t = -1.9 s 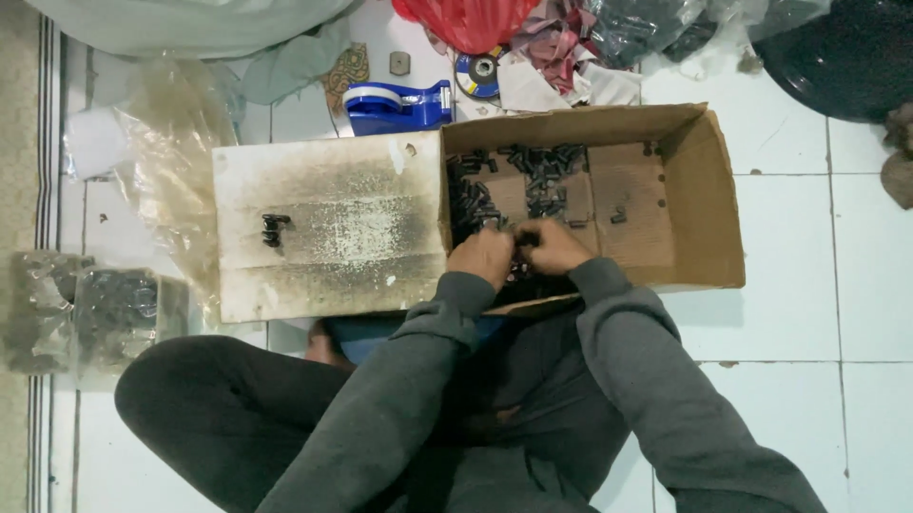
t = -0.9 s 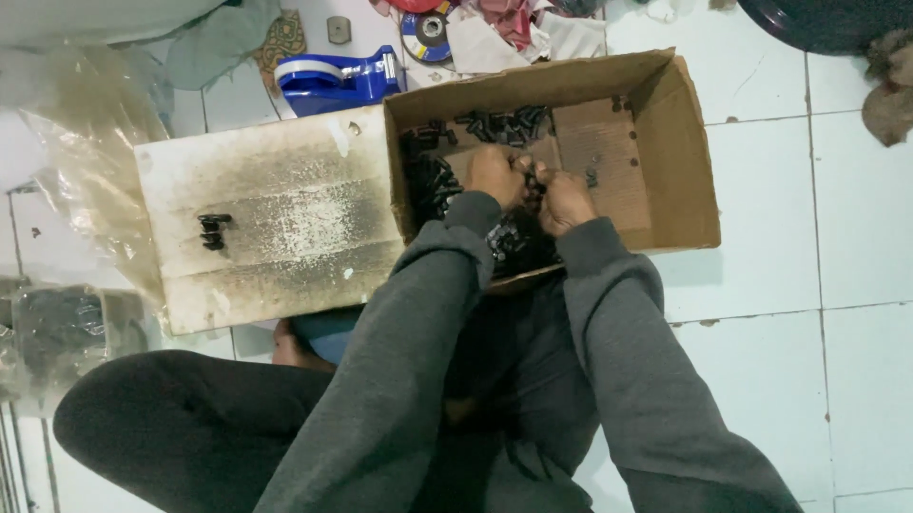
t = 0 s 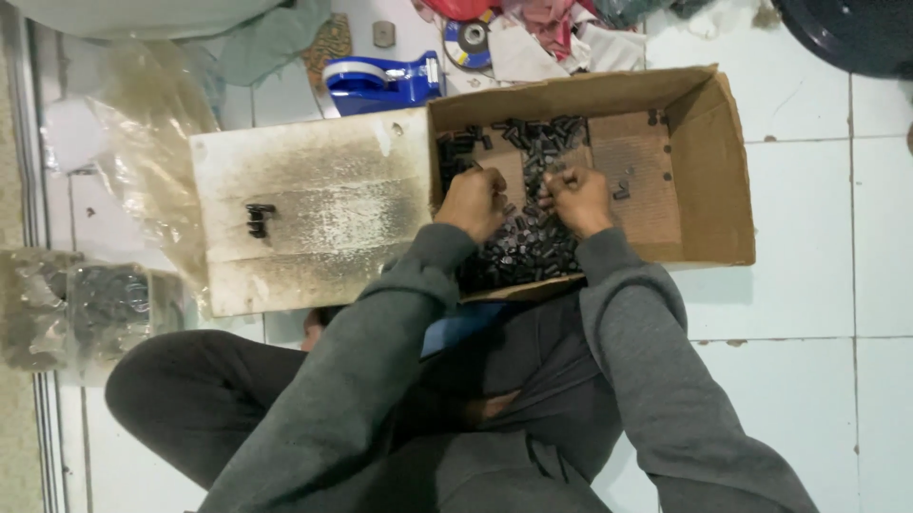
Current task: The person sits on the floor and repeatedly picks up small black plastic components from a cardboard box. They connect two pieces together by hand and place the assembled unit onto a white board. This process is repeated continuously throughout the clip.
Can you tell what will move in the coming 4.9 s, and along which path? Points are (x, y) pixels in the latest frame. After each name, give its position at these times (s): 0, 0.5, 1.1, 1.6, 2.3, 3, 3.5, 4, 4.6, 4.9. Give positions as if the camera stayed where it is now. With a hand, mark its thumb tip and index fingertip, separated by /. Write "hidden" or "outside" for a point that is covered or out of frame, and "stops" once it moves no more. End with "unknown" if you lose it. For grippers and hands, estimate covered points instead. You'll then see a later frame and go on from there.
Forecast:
small black plastic component: hidden (420, 274) (376, 274) (340, 259) (327, 269) (287, 261) hidden hidden hidden hidden
small black plastic component: hidden hidden (527, 227) (363, 264) (317, 278) (279, 263) hidden hidden hidden hidden
left hand: (500, 194)/(501, 187) (414, 277)/(416, 269) (369, 278)/(375, 269) (327, 263)/(340, 253) (320, 273)/(322, 261) (282, 265)/(279, 259) (249, 284)/(226, 263) (244, 283)/(225, 262) (359, 286)/(356, 273) (474, 252)/(483, 244)
right hand: (547, 175)/(548, 183) (538, 236)/(545, 230) (527, 233)/(529, 227) (357, 262)/(371, 244) (327, 279)/(317, 273) (283, 270)/(283, 257) (272, 256)/(278, 246) (267, 258)/(272, 247) (467, 238)/(472, 227) (588, 189)/(595, 182)

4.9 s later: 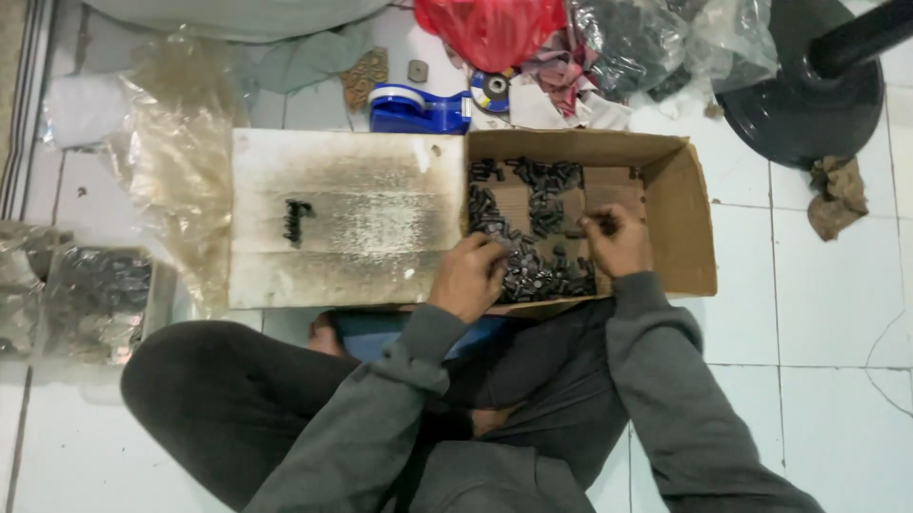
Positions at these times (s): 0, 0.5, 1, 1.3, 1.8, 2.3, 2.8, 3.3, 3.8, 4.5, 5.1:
small black plastic component: hidden hidden hidden hidden hidden hidden (524, 211) (531, 207) (454, 233) (410, 261) (401, 267)
small black plastic component: hidden hidden hidden hidden hidden hidden hidden hidden (555, 223) (422, 256) (411, 265)
left hand: (500, 260)/(508, 253) (518, 257)/(513, 258) (519, 254)/(514, 245) (534, 250)/(523, 253) (529, 254)/(516, 254) (531, 235)/(522, 232) (521, 207)/(518, 210) (528, 204)/(530, 210) (448, 228)/(447, 233) (406, 271)/(401, 258) (399, 271)/(397, 262)
right hand: (589, 219)/(594, 214) (541, 248)/(540, 246) (531, 262)/(538, 249) (532, 255)/(536, 239) (532, 264)/(535, 258) (532, 246)/(531, 246) (575, 228)/(570, 227) (556, 232)/(559, 225) (553, 225)/(554, 219) (428, 258)/(429, 248) (414, 271)/(414, 262)

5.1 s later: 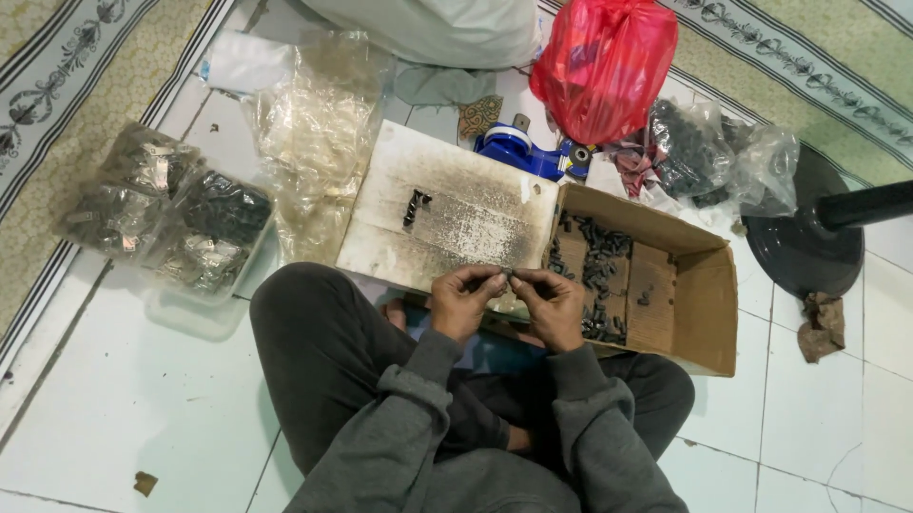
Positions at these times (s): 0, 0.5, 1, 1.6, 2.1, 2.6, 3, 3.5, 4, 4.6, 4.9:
small black plastic component: (505, 272) (504, 279) (451, 248) hidden hidden hidden hidden hidden hidden hidden hidden
small black plastic component: (512, 274) (511, 282) (458, 246) (430, 219) (428, 210) hidden hidden hidden hidden hidden hidden
left hand: (505, 275)/(500, 268) (505, 281)/(501, 274) (449, 253)/(440, 247) (428, 247)/(427, 239) (426, 239)/(428, 232) (428, 239)/(429, 236) (432, 237)/(432, 235) (434, 238)/(430, 236) (455, 252)/(450, 247) (574, 291)/(584, 284) (576, 296)/(581, 293)
right hand: (513, 279)/(515, 272) (511, 285)/(509, 277) (459, 251)/(461, 243) (437, 224)/(444, 220) (430, 211)/(448, 220) (429, 218)/(443, 219) (431, 213)/(442, 215) (434, 216)/(442, 216) (541, 231)/(550, 229) (603, 298)/(602, 298) (589, 289)/(589, 284)

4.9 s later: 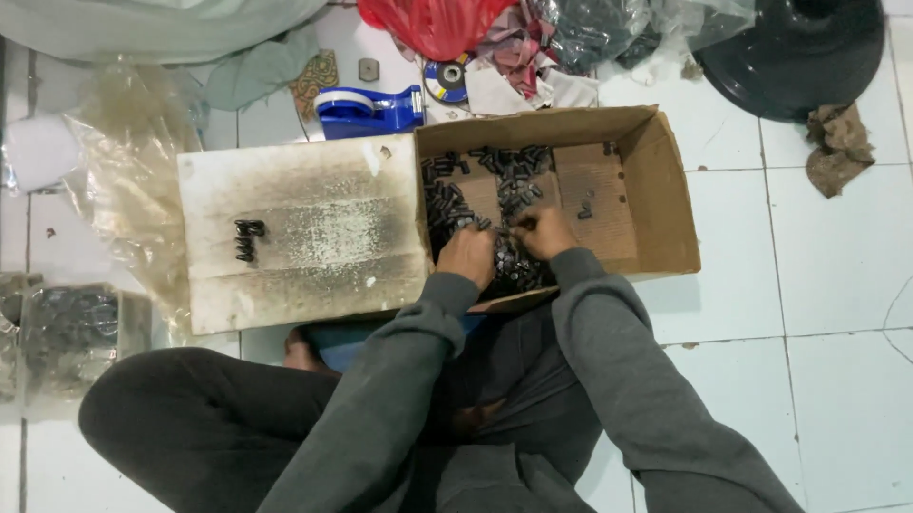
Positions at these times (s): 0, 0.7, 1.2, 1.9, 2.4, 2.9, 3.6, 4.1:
small black plastic component: hidden hidden (491, 208) (417, 238) (361, 277) (358, 278) (359, 277) (302, 273)
small black plastic component: hidden hidden hidden (499, 217) (376, 268) (358, 279) (361, 280) (307, 270)
left hand: (484, 252)/(491, 245) (498, 229)/(497, 230) (489, 209)/(487, 208) (411, 243)/(411, 239) (359, 285)/(355, 274) (354, 285)/(351, 275) (355, 282)/(351, 271) (305, 281)/(291, 276)
right hand: (513, 229)/(514, 222) (518, 227)/(516, 224) (518, 231)/(520, 229) (499, 223)/(506, 209) (380, 272)/(383, 259) (357, 284)/(361, 273) (367, 287)/(361, 272) (309, 276)/(312, 262)

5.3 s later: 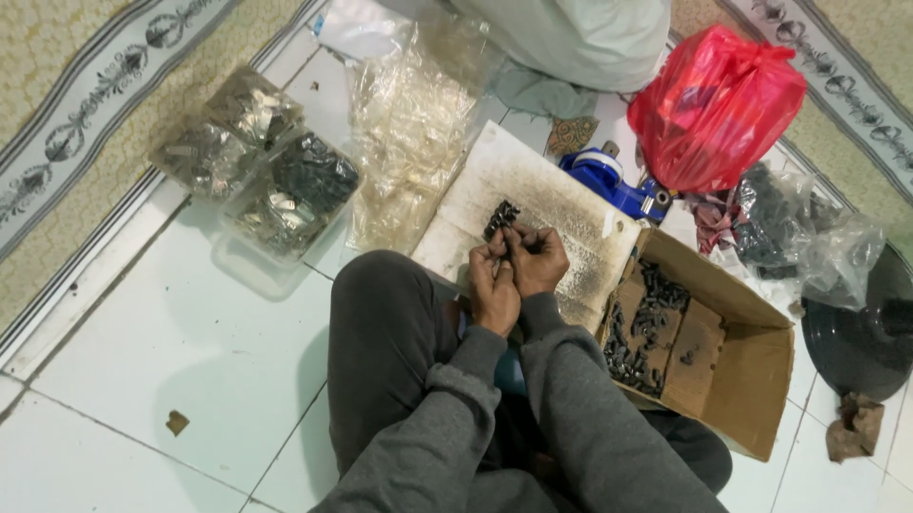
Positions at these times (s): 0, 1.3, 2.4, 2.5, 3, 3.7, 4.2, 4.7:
small black plastic component: hidden hidden hidden hidden (679, 308) (603, 301) (592, 294) (590, 294)
small black plastic component: hidden hidden hidden hidden (666, 322) (626, 307) (599, 294) (595, 297)
left hand: (504, 265)/(502, 256) (619, 325)/(632, 323) (637, 322)/(638, 311) (644, 321)/(639, 313) (679, 311)/(672, 302) (602, 307)/(600, 297) (591, 301)/(586, 288) (590, 301)/(584, 289)
right hand: (507, 231)/(526, 245) (716, 336)/(722, 331) (653, 326)/(653, 321) (657, 327)/(657, 323) (670, 327)/(672, 322) (627, 312)/(626, 305) (601, 300)/(606, 291) (595, 302)/(598, 295)

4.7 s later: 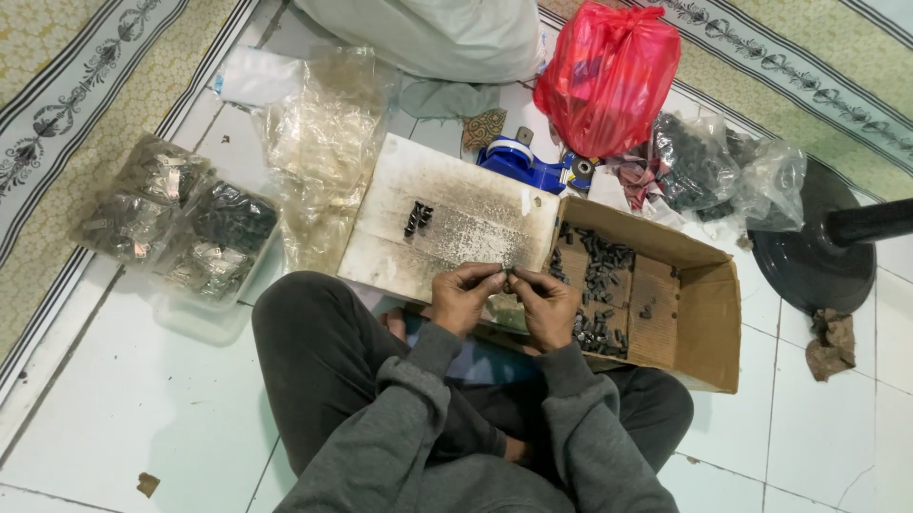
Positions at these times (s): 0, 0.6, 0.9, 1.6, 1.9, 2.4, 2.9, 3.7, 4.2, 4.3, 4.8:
small black plastic component: (505, 269) (506, 281) (501, 271) (450, 254) hidden hidden hidden hidden hidden hidden hidden
small black plastic component: (512, 271) (513, 284) (510, 274) (454, 253) (431, 239) (426, 239) hidden hidden hidden hidden hidden
left hand: (505, 275)/(499, 266) (509, 287)/(504, 273) (499, 277)/(499, 268) (449, 259)/(441, 254) (424, 264)/(432, 259) (425, 272)/(433, 276) (425, 271)/(434, 276) (548, 302)/(559, 294) (603, 309)/(606, 307) (610, 312)/(614, 310) (604, 312)/(605, 302)
right hand: (513, 275)/(514, 268) (515, 285)/(509, 277) (514, 280)/(510, 270) (454, 257)/(456, 251) (438, 246)/(437, 234) (433, 248)/(444, 251) (435, 253)/(447, 257) (650, 300)/(655, 295) (618, 312)/(621, 307) (618, 310)/(618, 306) (638, 305)/(632, 298)

